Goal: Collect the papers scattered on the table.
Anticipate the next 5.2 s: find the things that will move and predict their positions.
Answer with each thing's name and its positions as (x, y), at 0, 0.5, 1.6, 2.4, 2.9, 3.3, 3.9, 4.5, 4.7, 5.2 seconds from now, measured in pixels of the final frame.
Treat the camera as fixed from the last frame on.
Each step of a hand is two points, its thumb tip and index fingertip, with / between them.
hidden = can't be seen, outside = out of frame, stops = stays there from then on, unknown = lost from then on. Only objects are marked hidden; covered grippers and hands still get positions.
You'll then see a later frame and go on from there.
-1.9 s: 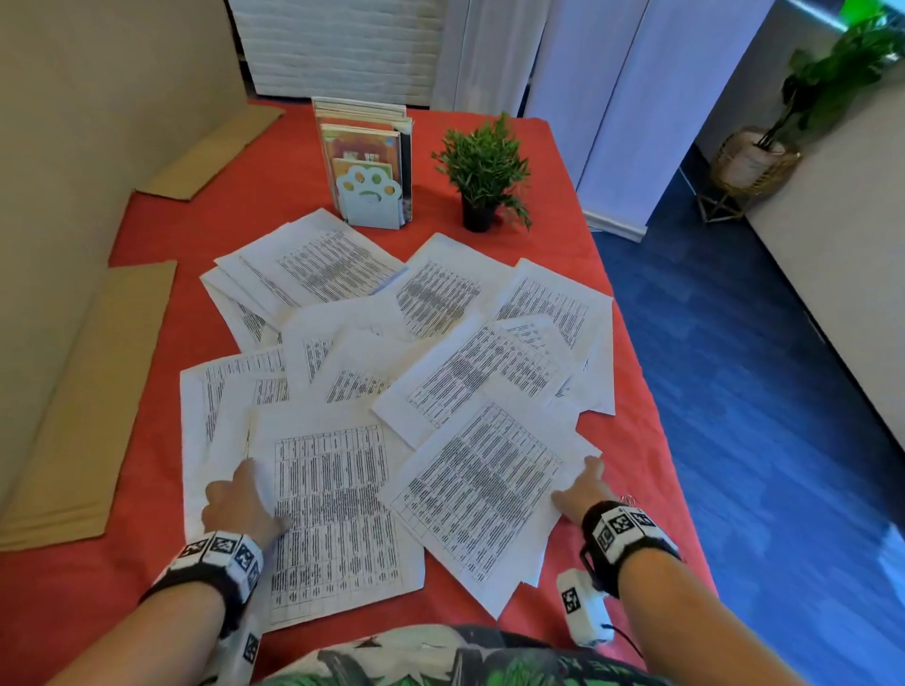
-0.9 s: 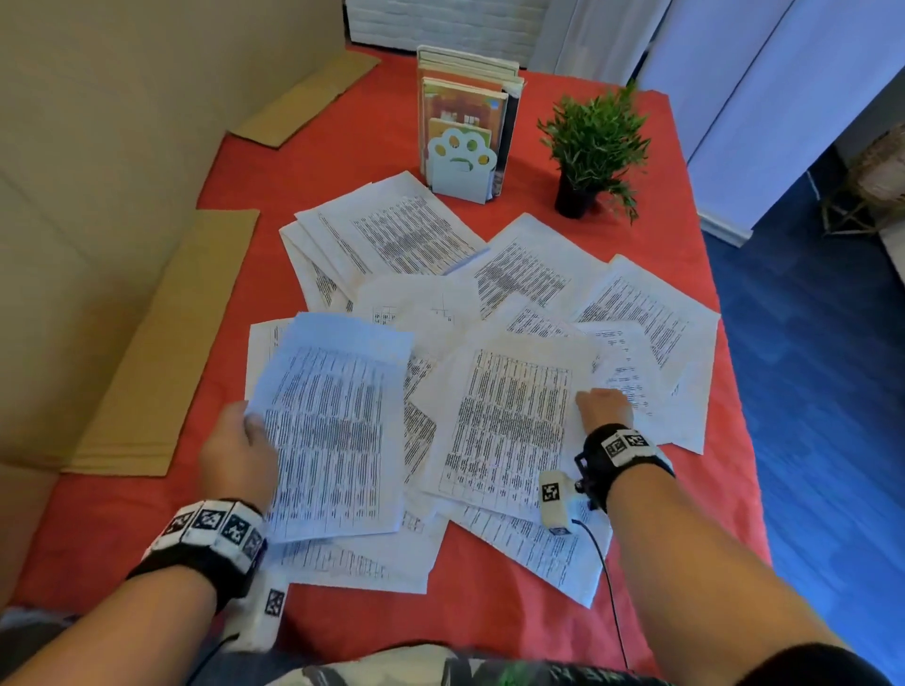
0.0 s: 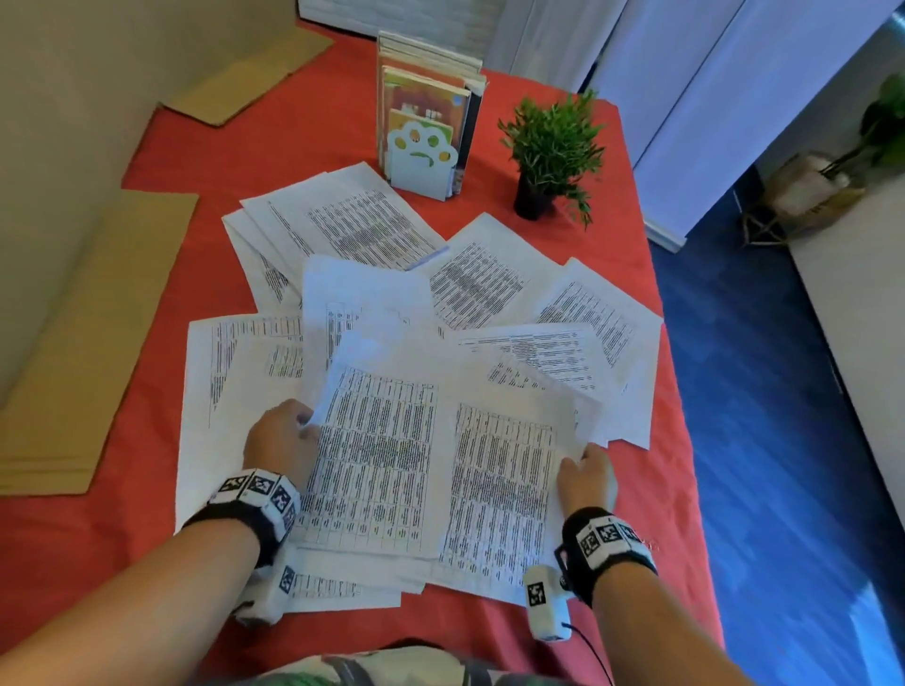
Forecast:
bunch of printed white papers: (431, 460) (409, 438) (395, 494) (386, 478) (345, 465) (351, 466) (358, 445) (411, 320) (436, 361) (436, 398)
left hand: (310, 424)/(305, 411) (254, 421)/(259, 415) (274, 463)/(200, 422) (266, 451)/(276, 476) (280, 474)/(266, 431) (306, 474)/(288, 452) (303, 482)/(296, 442) (370, 401)/(359, 363) (384, 425)/(376, 384) (371, 413)/(343, 327)
right hand: (573, 465)/(571, 463) (591, 443)/(597, 439) (519, 464)/(516, 445) (474, 452)/(470, 429) (454, 467)/(454, 435) (435, 484)/(405, 450) (434, 480)/(430, 432) (502, 421)/(504, 396) (499, 449)/(515, 403) (506, 464)/(502, 423)

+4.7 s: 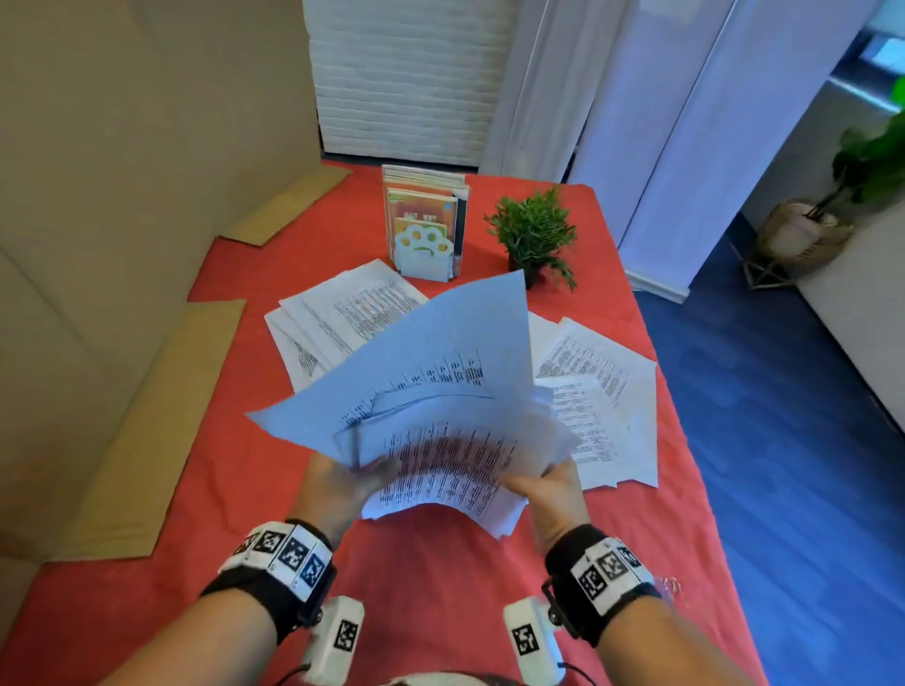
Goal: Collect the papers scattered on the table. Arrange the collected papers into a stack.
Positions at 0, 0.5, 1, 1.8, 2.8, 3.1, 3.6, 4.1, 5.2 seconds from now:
bunch of printed white papers: (438, 410) (440, 441) (445, 449) (438, 446) (431, 452) (431, 443) (421, 444) (365, 462) (442, 446)
bunch of printed white papers: (573, 379) (573, 379) (573, 379) (573, 379) (573, 379) (573, 379) (573, 379) (495, 371) (343, 389)
left hand: (397, 466)/(388, 431) (385, 453)/(360, 386) (400, 440)/(377, 412) (388, 433)/(352, 386) (367, 425)/(370, 401) (366, 440)/(365, 405) (367, 459)/(372, 447) (322, 485)/(324, 474) (396, 455)/(390, 439)
right hand: (498, 482)/(507, 439) (504, 493)/(497, 457) (487, 484)/(491, 453) (510, 438)/(519, 397) (501, 431)/(514, 383) (490, 458)/(493, 417) (533, 433)/(527, 413) (594, 445)/(627, 435) (512, 450)/(509, 440)

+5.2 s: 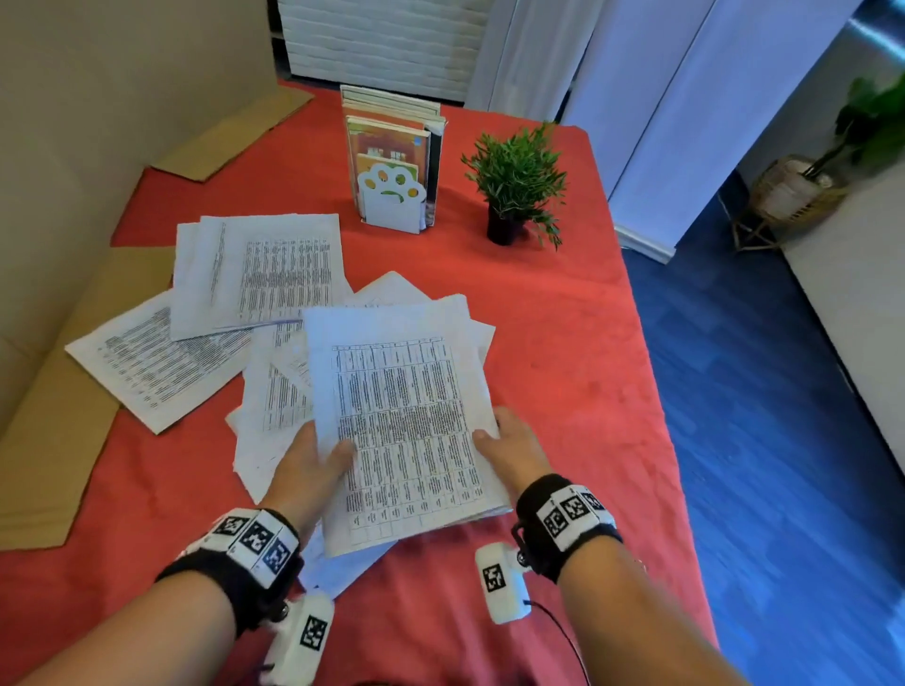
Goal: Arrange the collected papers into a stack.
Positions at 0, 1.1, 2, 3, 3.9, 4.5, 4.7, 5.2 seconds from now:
bunch of printed white papers: (404, 421) (583, 413) stops
bunch of printed white papers: (283, 361) (344, 417) (353, 418) (353, 417) (350, 471) (366, 456) (368, 460) (340, 462)
left hand: (346, 437)/(341, 419) (265, 440)/(247, 412) (282, 436)/(262, 381) (176, 403)/(182, 381) (266, 407)/(266, 423) (249, 348)/(231, 344) (234, 361)/(224, 343) (209, 475)/(202, 451)
right hand: (479, 432)/(477, 419) (432, 486)/(445, 510) (452, 458)/(468, 439) (463, 411)/(466, 401) (468, 457)/(464, 440) (451, 427)/(448, 429) (458, 433)/(455, 432) (443, 441)/(443, 433)

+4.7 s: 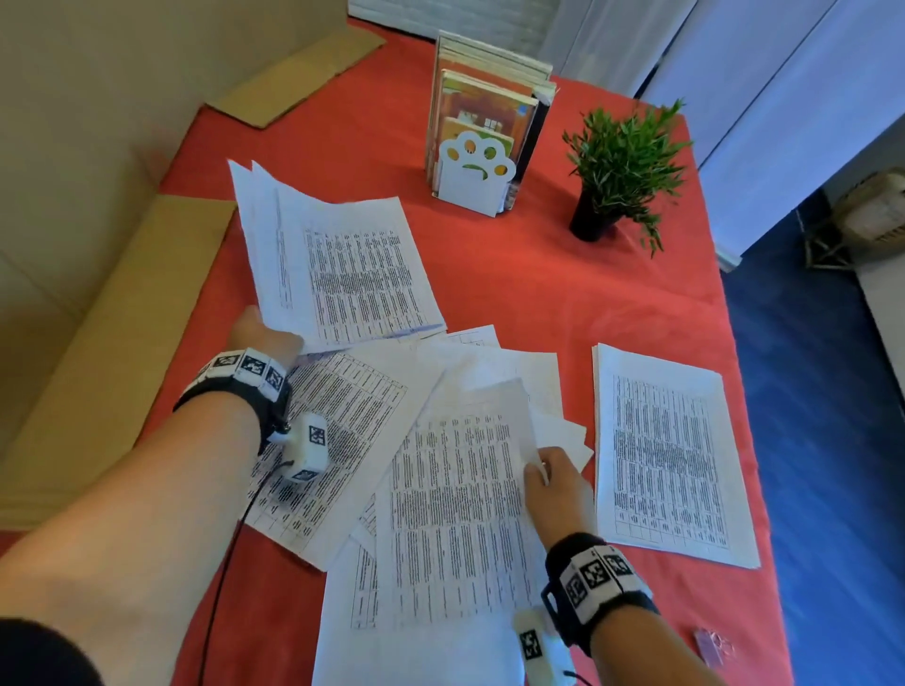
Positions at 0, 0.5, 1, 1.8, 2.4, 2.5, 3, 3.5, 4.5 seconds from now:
bunch of printed white papers: (445, 495) (415, 487) (448, 506) (451, 511) (463, 520) (456, 523) (449, 535) (454, 533) (461, 554)
left hand: (291, 347)/(282, 325) (259, 480)/(253, 450) (316, 475)/(316, 460) (274, 462)/(263, 461) (351, 511)/(331, 483) (346, 505)/(340, 474) (383, 522)/(372, 493) (381, 547)/(396, 507) (348, 551)/(341, 491)
right hand: (536, 463)/(531, 461) (517, 470)/(514, 458) (531, 503)/(531, 492) (571, 515)/(560, 499) (558, 509)/(558, 488) (555, 507)/(564, 478) (520, 500)/(520, 481) (530, 506)/(526, 469) (554, 526)/(555, 497)

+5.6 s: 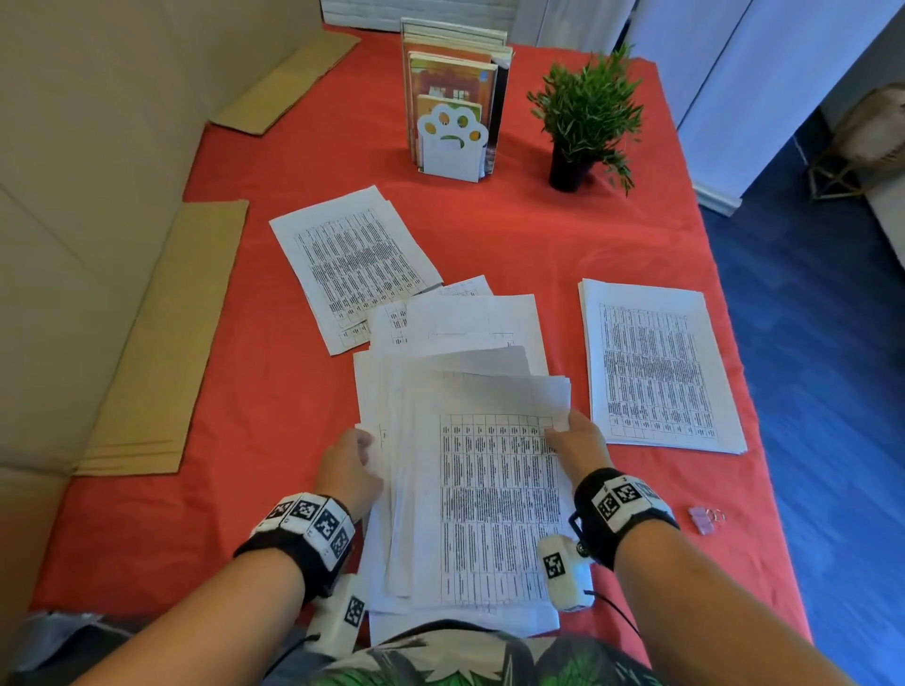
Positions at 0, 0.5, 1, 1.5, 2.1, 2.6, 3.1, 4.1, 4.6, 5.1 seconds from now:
bunch of printed white papers: (474, 484) (478, 496) (458, 475) (445, 466) (469, 419) (466, 410) (462, 411) (475, 428) (467, 473) (503, 418)
left hand: (370, 479)/(371, 444) (368, 456)/(362, 451) (355, 382)/(374, 388) (362, 426)/(351, 414) (379, 411)/(353, 384) (390, 392)/(376, 349) (390, 387)/(362, 347) (339, 326)/(334, 315) (360, 326)/(331, 313) (305, 362)/(325, 334)
right hand: (552, 436)/(545, 422) (566, 448)/(559, 441) (524, 411)/(529, 397) (491, 426)/(491, 418) (538, 383)/(529, 378) (530, 373)/(525, 366) (524, 380)/(524, 371) (531, 395)/(524, 382) (519, 444)/(511, 419) (561, 408)/(560, 379)

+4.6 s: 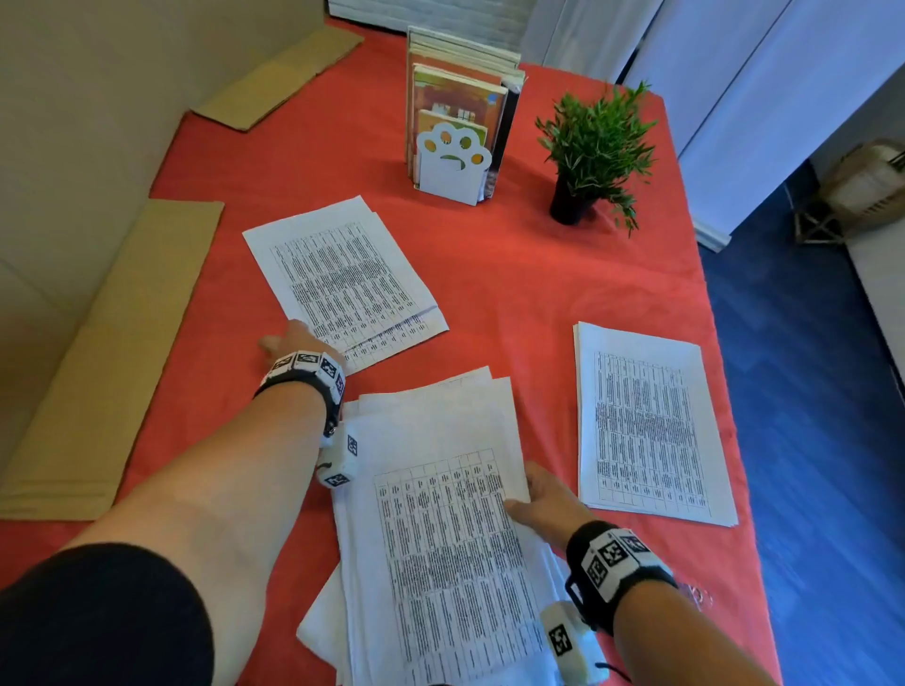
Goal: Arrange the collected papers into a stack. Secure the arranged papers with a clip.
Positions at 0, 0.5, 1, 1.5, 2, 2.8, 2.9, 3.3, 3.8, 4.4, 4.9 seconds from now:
bunch of printed white papers: (441, 537) (485, 474) (478, 431) (482, 461) (460, 466) (414, 503) (411, 503) (436, 455) (492, 367) (475, 343) (478, 403)
left hand: (336, 360)/(305, 341) (269, 399)/(295, 366) (333, 463)/(344, 467) (275, 447)/(272, 454) (237, 443)/(227, 430) (343, 467)/(341, 462) (348, 459)/(337, 454) (362, 469)/(354, 431) (393, 423)/(382, 369) (390, 400)/(392, 364) (390, 445)/(340, 377)
right hand: (501, 508)/(494, 479) (549, 469)/(549, 436) (536, 444)/(542, 425) (559, 457)/(559, 431) (554, 450)/(546, 431) (514, 483)/(492, 476) (514, 488)/(501, 483) (505, 470)/(510, 418) (564, 440)/(576, 395) (557, 430)/(571, 393) (542, 486)/(544, 440)

